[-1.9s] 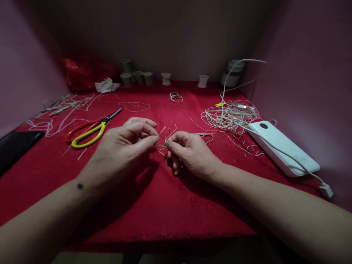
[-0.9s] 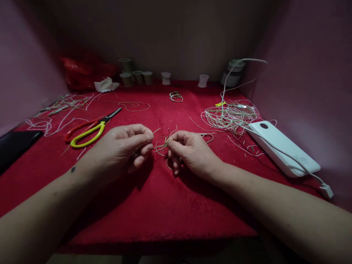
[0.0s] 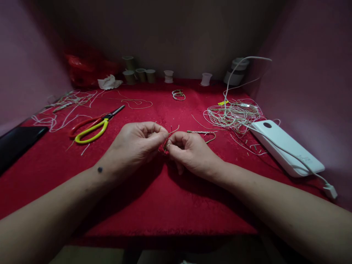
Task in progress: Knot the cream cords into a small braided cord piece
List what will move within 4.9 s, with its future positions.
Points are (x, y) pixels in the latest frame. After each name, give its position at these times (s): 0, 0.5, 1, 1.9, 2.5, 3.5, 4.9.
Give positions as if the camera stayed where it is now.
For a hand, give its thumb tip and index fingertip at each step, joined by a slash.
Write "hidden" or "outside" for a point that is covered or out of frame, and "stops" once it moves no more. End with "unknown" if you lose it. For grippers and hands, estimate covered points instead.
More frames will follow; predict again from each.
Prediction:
small knotted cream cord piece: (166, 147) (164, 150) (163, 151) (166, 145) (167, 147) (163, 150) (169, 137)
left hand: (170, 137)/(168, 143) (165, 128)/(158, 136) (161, 128)/(148, 135) (157, 140)/(158, 140) (170, 141)/(168, 146) (165, 131)/(166, 133) (177, 146)/(170, 145)
right hand: (169, 150)/(169, 153) (168, 153)/(166, 154) (167, 153)/(168, 155) (168, 147)/(170, 148) (166, 149)/(169, 152) (166, 150)/(167, 153) (169, 134)/(174, 139)

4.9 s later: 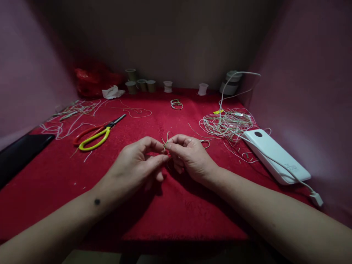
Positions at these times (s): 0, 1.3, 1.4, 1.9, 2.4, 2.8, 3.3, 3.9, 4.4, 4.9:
left hand: (171, 155)/(166, 154) (167, 148)/(165, 154) (167, 148)/(166, 153) (171, 145)/(168, 157) (170, 146)/(167, 153) (167, 143)/(163, 146) (166, 142)/(162, 148) (166, 142)/(161, 145) (164, 144)/(162, 149) (165, 150)/(165, 150)
right hand: (164, 145)/(169, 149) (169, 141)/(173, 144) (169, 141)/(173, 144) (168, 140)/(171, 143) (167, 140)/(168, 141) (167, 140)/(172, 144) (166, 141)/(171, 145) (167, 142)/(172, 145) (168, 140)/(173, 143) (169, 140)/(174, 142)

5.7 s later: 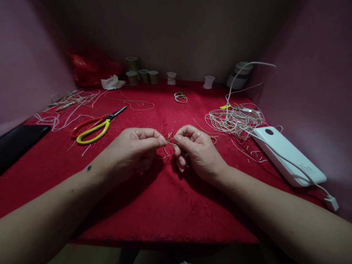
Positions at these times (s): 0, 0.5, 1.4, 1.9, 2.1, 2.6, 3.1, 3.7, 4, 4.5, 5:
left hand: (168, 142)/(163, 147) (170, 142)/(162, 149) (170, 151)/(171, 147) (174, 151)/(173, 149) (172, 146)/(171, 150) (170, 146)/(170, 152) (171, 144)/(166, 151) (171, 147)/(167, 151) (171, 146)/(167, 151) (170, 142)/(165, 147) (170, 142)/(166, 148)
right hand: (173, 136)/(179, 139) (173, 136)/(178, 139) (167, 139)/(173, 145) (170, 138)/(175, 145) (171, 137)/(176, 145) (170, 138)/(176, 145) (170, 139)/(173, 145) stops

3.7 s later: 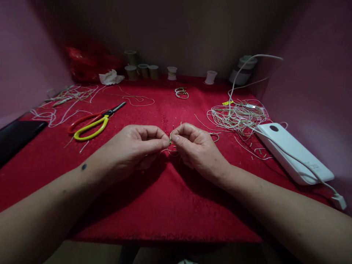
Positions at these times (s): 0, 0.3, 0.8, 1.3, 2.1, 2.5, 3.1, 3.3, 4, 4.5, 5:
left hand: (172, 143)/(168, 148) (172, 142)/(168, 148) (172, 138)/(166, 143) (171, 138)/(167, 145) (171, 144)/(164, 147) (169, 144)/(162, 148) (170, 146)/(163, 149) (170, 145)/(164, 149) (169, 140)/(163, 146) (167, 141)/(164, 141) (169, 143)/(166, 143)
right hand: (171, 135)/(174, 141) (171, 134)/(176, 141) (170, 136)/(174, 141) (170, 135)/(173, 141) (168, 142)/(173, 145) (169, 143)/(173, 146) (168, 143)/(173, 145) (168, 144)/(174, 146) (167, 145)/(172, 148) (169, 143)/(170, 148) (167, 144)/(173, 152)

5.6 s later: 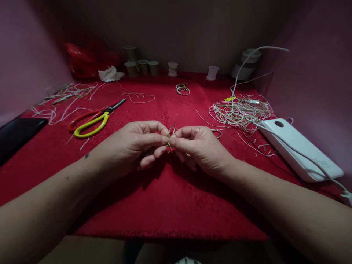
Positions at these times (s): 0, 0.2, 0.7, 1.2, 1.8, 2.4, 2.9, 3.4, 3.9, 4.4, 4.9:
left hand: (171, 141)/(168, 140) (169, 141)/(168, 140) (170, 136)/(163, 131) (168, 142)/(169, 144) (166, 142)/(167, 146) (168, 139)/(167, 141) (169, 140)/(168, 142) (169, 141)/(167, 142) (167, 141)/(167, 141) stops
right hand: (167, 142)/(174, 150) (170, 141)/(176, 148) (169, 136)/(177, 144) (170, 138)/(176, 143) (170, 142)/(175, 144) (170, 138)/(175, 142) (168, 139)/(173, 145) (169, 138)/(174, 148) (170, 139)/(175, 146) (170, 135)/(176, 143) (169, 135)/(176, 144)

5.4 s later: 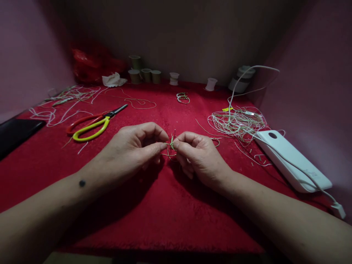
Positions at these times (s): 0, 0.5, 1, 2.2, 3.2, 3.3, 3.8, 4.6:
left hand: (168, 146)/(167, 144) (168, 144)/(166, 143) (169, 146)/(168, 151) (168, 145)/(168, 150) (172, 148)/(168, 154) (172, 147)/(168, 153) (172, 146)/(167, 153) (169, 146)/(167, 150)

